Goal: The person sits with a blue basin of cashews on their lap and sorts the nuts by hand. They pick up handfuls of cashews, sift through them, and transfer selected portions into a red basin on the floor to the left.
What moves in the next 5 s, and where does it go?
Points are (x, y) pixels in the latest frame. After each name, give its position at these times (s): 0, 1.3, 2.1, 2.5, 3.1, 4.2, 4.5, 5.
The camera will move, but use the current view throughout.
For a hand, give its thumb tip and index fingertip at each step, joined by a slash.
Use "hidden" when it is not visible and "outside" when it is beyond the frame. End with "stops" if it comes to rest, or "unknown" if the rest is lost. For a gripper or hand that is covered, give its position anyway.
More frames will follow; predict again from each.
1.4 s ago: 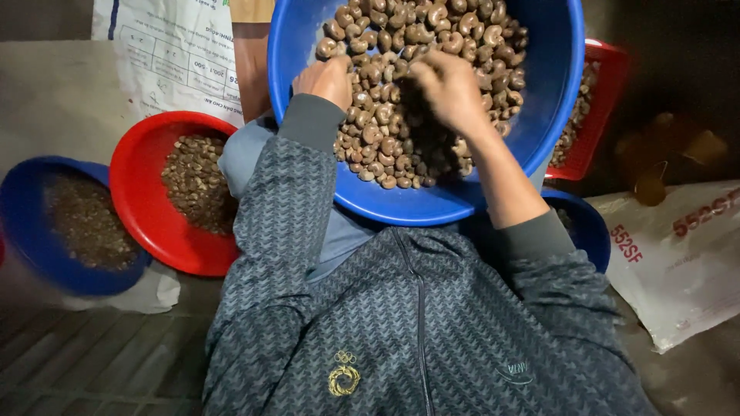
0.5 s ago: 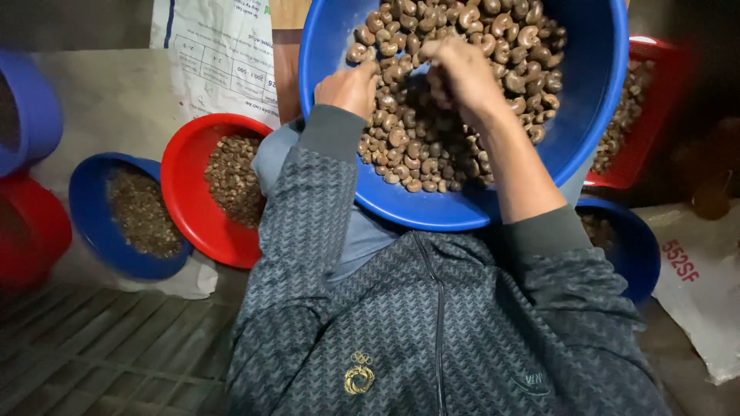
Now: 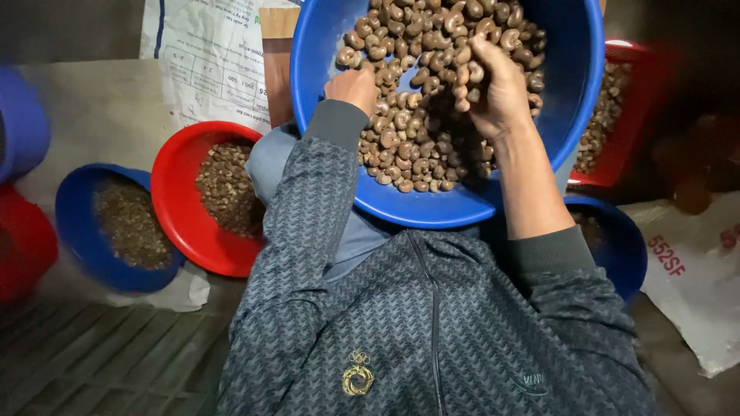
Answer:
handful of cashews: (474, 76) hidden (486, 93) hidden hidden (460, 90) (451, 100) (413, 123)
left hand: (361, 89)/(361, 72) (306, 31)/(321, 52) (374, 129)/(378, 106) (372, 93)/(363, 80) (371, 121)/(390, 107) (378, 109)/(379, 102) (380, 86)/(387, 76) (402, 140)/(415, 105)
right hand: (479, 37)/(463, 58) (359, 67)/(379, 91) (473, 88)/(477, 90) (433, 96)/(441, 92) (447, 130)/(442, 108) (476, 72)/(450, 65) (471, 57)/(443, 88) (427, 80)/(411, 111)

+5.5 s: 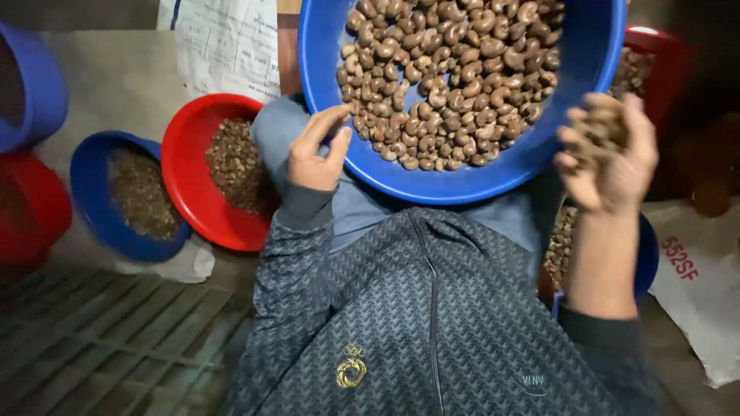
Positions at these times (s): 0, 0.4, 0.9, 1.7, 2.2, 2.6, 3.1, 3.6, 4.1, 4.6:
handful of cashews: (597, 134) (600, 224) (598, 249) hidden hidden hidden hidden hidden hidden hidden
left hand: (347, 135)/(347, 110) (369, 109)/(375, 89) (342, 38)/(338, 38) (275, 18)/(274, 25) (324, 47)/(330, 32) (353, 64)/(356, 55) (356, 77)/(365, 58) (341, 26)/(351, 28) (356, 47)/(356, 32) (262, 23)/(289, 22)
right hand: (632, 97)/(593, 99) (625, 213)/(613, 209) (614, 236)/(613, 239) (330, 129)/(328, 86) (380, 105)/(381, 46) (426, 106)/(433, 66) (434, 97)/(441, 72) (438, 85)/(446, 66) (430, 75)/(435, 57) (373, 35)/(378, 29)

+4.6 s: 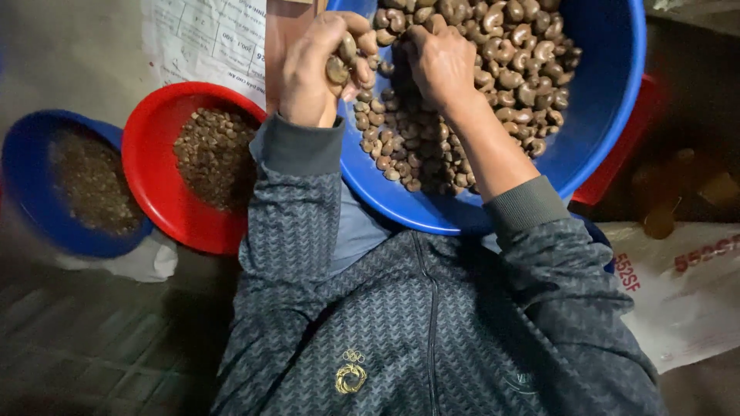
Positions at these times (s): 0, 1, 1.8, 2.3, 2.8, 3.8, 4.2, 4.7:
handful of cashews: hidden (469, 64) (451, 88) (440, 103) hidden hidden hidden hidden
handful of cashews: (342, 60) hidden (369, 72) (360, 69) (366, 68) (361, 70) (362, 56) hidden
left hand: (332, 25)/(360, 28) (372, 91)/(368, 99) (371, 46)/(388, 60) (367, 34)/(382, 45) (364, 36)/(378, 51) (373, 34)/(384, 29) (370, 25)/(384, 17) (383, 49)/(381, 42)
right hand: (413, 42)/(418, 36) (467, 35)/(459, 38) (395, 112)/(393, 88) (447, 95)/(442, 87) (386, 144)/(381, 122) (378, 91)/(379, 90) (376, 48)/(383, 37) (414, 67)/(432, 59)

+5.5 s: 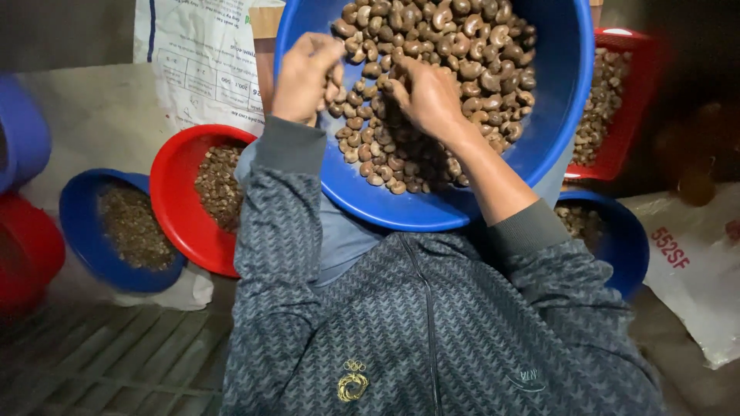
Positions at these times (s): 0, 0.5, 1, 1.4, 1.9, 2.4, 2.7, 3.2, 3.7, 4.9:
handful of cashews: hidden hidden (415, 47) (445, 64) (426, 68) (408, 71) (398, 74) (385, 99) (409, 111) (583, 266)
handful of cashews: hidden (282, 68) hidden hidden hidden (264, 63) (278, 68) hidden hidden hidden
left hand: (335, 46)/(338, 47) (276, 27)/(287, 25) (344, 53)/(344, 54) (352, 84)/(347, 76) (332, 41)/(340, 32) (228, 30)/(287, 53) (247, 36)/(300, 45) (337, 56)/(346, 54) (379, 103)/(384, 91) (368, 133)/(369, 133)
right hand: (397, 84)/(398, 68) (358, 48)/(346, 11) (426, 23)/(417, 35) (456, 25)/(439, 45) (385, 60)/(395, 70) (391, 82)/(394, 50) (401, 48)/(399, 59) (398, 56)/(371, 82) (429, 69)/(402, 87) (600, 255)/(590, 257)

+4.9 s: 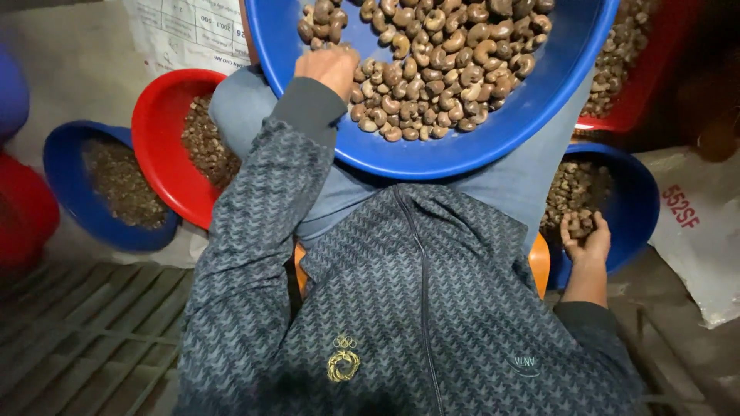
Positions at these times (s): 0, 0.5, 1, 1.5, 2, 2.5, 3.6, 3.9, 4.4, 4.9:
handful of cashews: hidden hidden hidden hidden (296, 34) hidden hidden (311, 61) hidden hidden
left hand: (341, 69)/(342, 69) (351, 61)/(357, 57) (341, 43)/(344, 43) (295, 4)/(299, 7) (291, 5)/(306, 16) (348, 70)/(348, 71) (371, 92)/(374, 71) (324, 44)/(331, 26) (319, 19)/(331, 29) (327, 26)/(337, 29)
right hand: (601, 212)/(589, 214) (633, 146)/(657, 135) (380, 105)/(361, 92) (360, 57)/(345, 18) (344, 90)/(349, 77) (444, 44)/(424, 28) (428, 74)/(428, 73) (398, 114)/(399, 90) (369, 92)/(368, 86) (368, 82)/(370, 67)

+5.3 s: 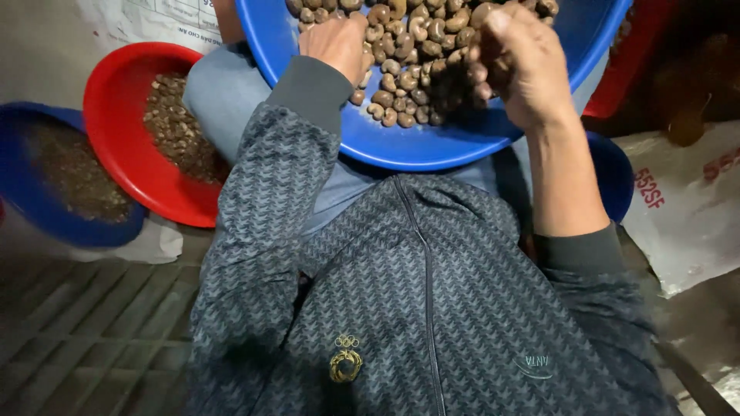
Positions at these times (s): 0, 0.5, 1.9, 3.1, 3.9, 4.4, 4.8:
handful of cashews: (491, 64) hidden hidden (523, 60) (481, 83) (457, 96) (555, 72)
handful of cashews: hidden (344, 16) hidden hidden (356, 52) (361, 32) hidden
left hand: (360, 49)/(355, 27) (358, 9)/(355, 16) (398, 69)/(384, 52) (394, 100)/(391, 86) (354, 36)/(385, 35) (391, 24)/(388, 32) (420, 96)/(428, 72)
right hand: (494, 18)/(488, 26) (414, 89)/(420, 89) (421, 105)/(419, 93) (532, 19)/(514, 54) (389, 111)/(375, 94) (442, 78)/(434, 79) (572, 24)/(543, 56)

